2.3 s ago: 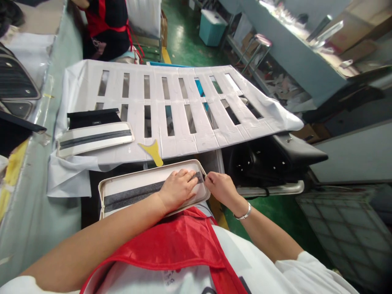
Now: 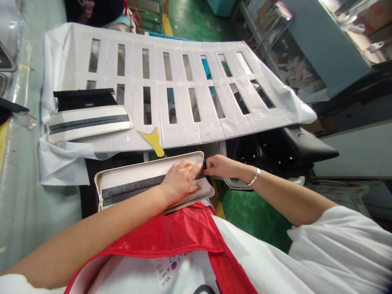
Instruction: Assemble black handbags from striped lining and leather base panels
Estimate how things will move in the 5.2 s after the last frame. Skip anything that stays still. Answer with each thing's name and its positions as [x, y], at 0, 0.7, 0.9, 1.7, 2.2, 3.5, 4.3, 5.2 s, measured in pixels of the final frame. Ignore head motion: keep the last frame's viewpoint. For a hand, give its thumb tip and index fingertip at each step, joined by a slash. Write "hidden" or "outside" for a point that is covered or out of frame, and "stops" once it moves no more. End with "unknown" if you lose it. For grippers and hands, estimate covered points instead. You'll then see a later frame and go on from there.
black handbag with white striped base panel: [153, 182] [153, 183] [152, 182] [164, 183] [158, 185] [158, 185] [161, 186] [163, 185]
left hand: [197, 187]/[201, 166] [197, 187]/[200, 167] [198, 186]/[201, 166] [96, 198]/[91, 199] [125, 177]/[121, 155] [148, 168]/[156, 167] [173, 162]/[176, 160] [178, 165]/[189, 158]

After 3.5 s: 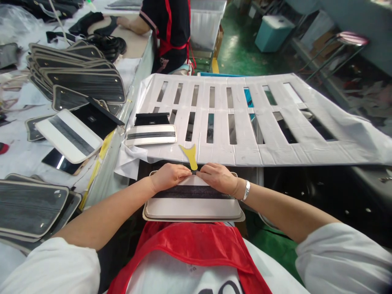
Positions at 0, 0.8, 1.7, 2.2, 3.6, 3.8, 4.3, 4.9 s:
left hand: [188, 177]/[193, 178] [208, 177]/[211, 176] [212, 182]/[222, 177] [162, 175]/[169, 169] [160, 182]/[169, 174] [159, 184]/[168, 176] [173, 209]/[182, 204] [184, 223]/[184, 223]
right hand: [202, 178]/[198, 177] [230, 176]/[223, 177] [231, 181]/[225, 177] [188, 178]/[185, 174] [183, 183]/[179, 177] [200, 184]/[195, 178] [205, 212]/[201, 203] [196, 221]/[201, 225]

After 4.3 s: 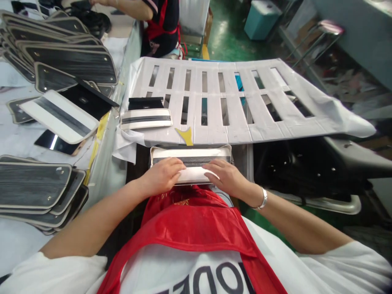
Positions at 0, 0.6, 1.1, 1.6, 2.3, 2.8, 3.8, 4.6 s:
left hand: [179, 171]/[185, 168] [189, 183]/[188, 185] [189, 182]/[187, 186] [194, 183]/[196, 182] [204, 186]/[209, 180] [214, 189]/[222, 181] [158, 186]/[160, 185] [157, 180]/[157, 171]
right hand: [206, 171]/[202, 166] [199, 181]/[203, 185] [198, 180]/[203, 185] [202, 180]/[206, 173] [220, 179]/[221, 182] [232, 180]/[231, 182] [174, 182]/[177, 184] [185, 189]/[174, 182]

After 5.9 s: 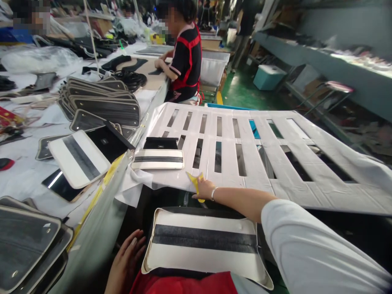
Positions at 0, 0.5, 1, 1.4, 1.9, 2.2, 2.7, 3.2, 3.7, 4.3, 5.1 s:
black handbag with white striped base panel: [205, 243] [205, 243] [216, 258] [220, 255] [214, 254] [213, 255] [214, 258] [223, 255] [224, 251] [217, 256] [210, 268]
yellow forked plastic scraper: [197, 183] [228, 171] [270, 253] [260, 238] [263, 226] [263, 227] [263, 226] [263, 229] [263, 238] [267, 261] outside
right hand: [195, 197]/[198, 180] [228, 171]/[229, 181] [273, 256]/[277, 260] [262, 222]/[259, 235] [254, 210]/[255, 218] [251, 213]/[253, 219] [251, 215]/[253, 222] [253, 216]/[254, 224] [254, 219]/[255, 230] [262, 237]/[261, 252] [288, 287]/outside

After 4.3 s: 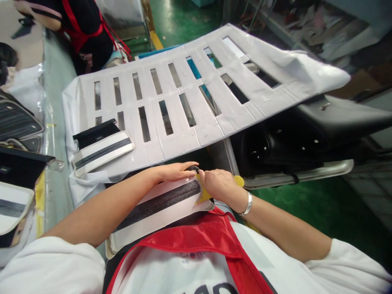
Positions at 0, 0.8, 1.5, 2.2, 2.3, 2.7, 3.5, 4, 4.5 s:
black handbag with white striped base panel: [160, 208] [153, 200] [161, 201] [170, 194] [171, 193] [175, 194] [178, 197] [175, 198] [172, 196]
yellow forked plastic scraper: [211, 186] [222, 210] [230, 197] [113, 184] [107, 184] [97, 186] [104, 187] [107, 186] [122, 188]
left hand: [196, 174]/[198, 164] [203, 229]/[201, 211] [156, 239]/[149, 220] [83, 214]/[110, 197] [84, 214]/[113, 197] [89, 215]/[114, 206] [98, 214]/[113, 207] [93, 213]/[111, 204] [97, 206]/[110, 195]
right hand: [200, 173]/[207, 182] [221, 196]/[223, 204] [225, 183]/[224, 195] [89, 194]/[112, 185] [84, 199]/[108, 188] [80, 211]/[102, 195] [82, 212]/[104, 197] [87, 210]/[107, 198] [98, 201]/[118, 193]

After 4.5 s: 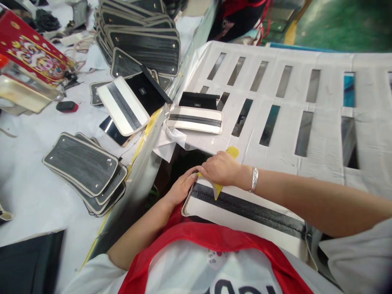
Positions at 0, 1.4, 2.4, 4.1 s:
black handbag with white striped base panel: [245, 212] [233, 219] [239, 219] [252, 214]
yellow forked plastic scraper: [219, 173] [214, 216] [163, 238] [180, 228]
left hand: [196, 173]/[201, 168] [182, 196]/[189, 179] [169, 190]/[185, 185] [193, 188]/[197, 177]
right hand: [198, 169]/[208, 172] [198, 208]/[207, 209] [167, 231]/[165, 235] [181, 220]/[178, 223]

